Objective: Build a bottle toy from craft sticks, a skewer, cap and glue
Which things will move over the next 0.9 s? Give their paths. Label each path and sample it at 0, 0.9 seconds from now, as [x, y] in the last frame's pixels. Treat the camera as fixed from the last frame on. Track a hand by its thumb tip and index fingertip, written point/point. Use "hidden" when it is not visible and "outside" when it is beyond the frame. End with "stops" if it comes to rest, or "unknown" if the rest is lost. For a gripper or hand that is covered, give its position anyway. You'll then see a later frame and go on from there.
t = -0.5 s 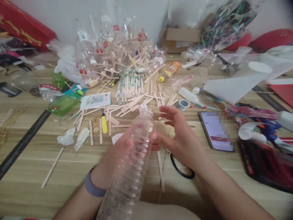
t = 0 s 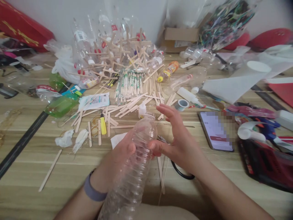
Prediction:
left hand: [136, 143]/[147, 128] [144, 150]/[153, 133]
right hand: [145, 144]/[157, 108] [144, 146]/[152, 115]

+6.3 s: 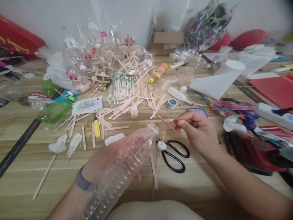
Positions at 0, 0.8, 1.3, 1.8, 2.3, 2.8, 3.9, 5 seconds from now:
clear ribbed plastic bottle: hidden [119, 173] [116, 172] [116, 175] [114, 171] [122, 159] [110, 167] [127, 183]
short thin wooden stick: [166, 123] [167, 124] [161, 120] [156, 110] [155, 117] [163, 121] [157, 112] [165, 122]
thin rubber band: [145, 145] [151, 139] [141, 143] [143, 142] [141, 131] [144, 130] [147, 132] [141, 131]
right hand: [175, 121]/[176, 123] [171, 111]/[172, 114] [153, 133]/[155, 138] [160, 109]/[160, 110] [153, 119]/[153, 122] [148, 130]/[151, 136] [157, 117]/[155, 118] [138, 127]/[138, 126]

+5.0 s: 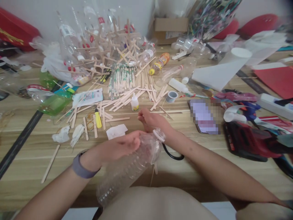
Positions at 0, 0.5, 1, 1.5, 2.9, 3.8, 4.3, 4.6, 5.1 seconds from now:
clear ribbed plastic bottle: [130, 167] [126, 166] [115, 160] [115, 160] [114, 163] [121, 173] stops
skewer with white cap: [154, 169] [154, 169] [154, 169] [154, 169] [154, 169] [163, 139] stops
thin rubber band: [142, 121] [141, 131] [138, 145] [136, 157] hidden hidden hidden hidden hidden
left hand: [145, 141]/[155, 143] [151, 122]/[162, 134] [128, 112]/[133, 118] [125, 112]/[131, 118] [133, 120]/[136, 124] [155, 128]/[152, 136] [158, 124]/[158, 132] [156, 125]/[162, 128] [157, 128]/[162, 130]
right hand: [139, 117]/[139, 117] [141, 114]/[136, 115] [143, 142]/[148, 151] [141, 166]/[136, 167] [166, 136]/[165, 138] [166, 131]/[162, 125] [167, 130]/[166, 116] [165, 131]/[165, 114] [164, 131]/[164, 115]

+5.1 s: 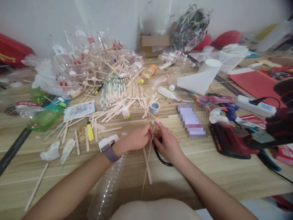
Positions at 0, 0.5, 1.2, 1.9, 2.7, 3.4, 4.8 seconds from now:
skewer with white cap: [150, 146] [149, 154] [150, 153] [151, 148] [150, 146] [150, 150] [150, 150]
thin rubber band: hidden hidden [151, 134] [152, 138] [158, 138] hidden hidden
left hand: [147, 135]/[151, 137] [145, 135]/[148, 131] [147, 136]/[150, 132] [151, 139]/[152, 143] [151, 138]/[151, 142] [150, 141]/[151, 143] [152, 141]/[153, 146]
right hand: [155, 137]/[153, 122] [156, 137]/[152, 127] [157, 138]/[153, 133] [156, 137]/[151, 135] [166, 129]/[164, 130] [152, 138]/[146, 138] [156, 132]/[152, 134]

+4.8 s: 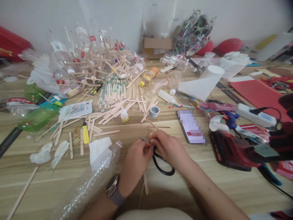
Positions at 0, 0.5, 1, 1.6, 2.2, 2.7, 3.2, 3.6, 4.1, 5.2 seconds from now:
left hand: [150, 147]/[151, 153] [148, 146]/[149, 151] [151, 145]/[152, 152] [149, 144]/[150, 149] [146, 147]/[150, 150] [144, 145]/[146, 152] [148, 145]/[152, 149] [144, 149]/[150, 149] [146, 146]/[150, 147] [150, 146]/[151, 150]
right hand: [154, 139]/[151, 140] [153, 140]/[147, 136] [152, 143]/[146, 139] [155, 146]/[151, 149] stops

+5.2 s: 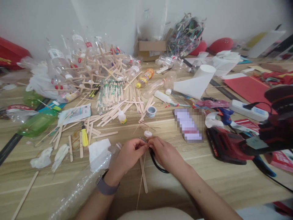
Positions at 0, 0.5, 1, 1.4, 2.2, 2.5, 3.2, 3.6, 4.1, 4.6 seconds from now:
left hand: [148, 145]/[149, 149] [143, 147]/[146, 150] [145, 145]/[147, 145] [144, 144]/[146, 143] [141, 141]/[143, 140] [138, 140]/[142, 138] [142, 142]/[146, 144] stops
right hand: [152, 145]/[148, 147] [152, 145]/[146, 146] [150, 141]/[146, 144] [152, 144]/[149, 143] [154, 147]/[152, 151] [154, 148]/[152, 151] [153, 144]/[156, 148] [152, 144]/[153, 147] [152, 146]/[152, 144] [152, 148]/[150, 149]

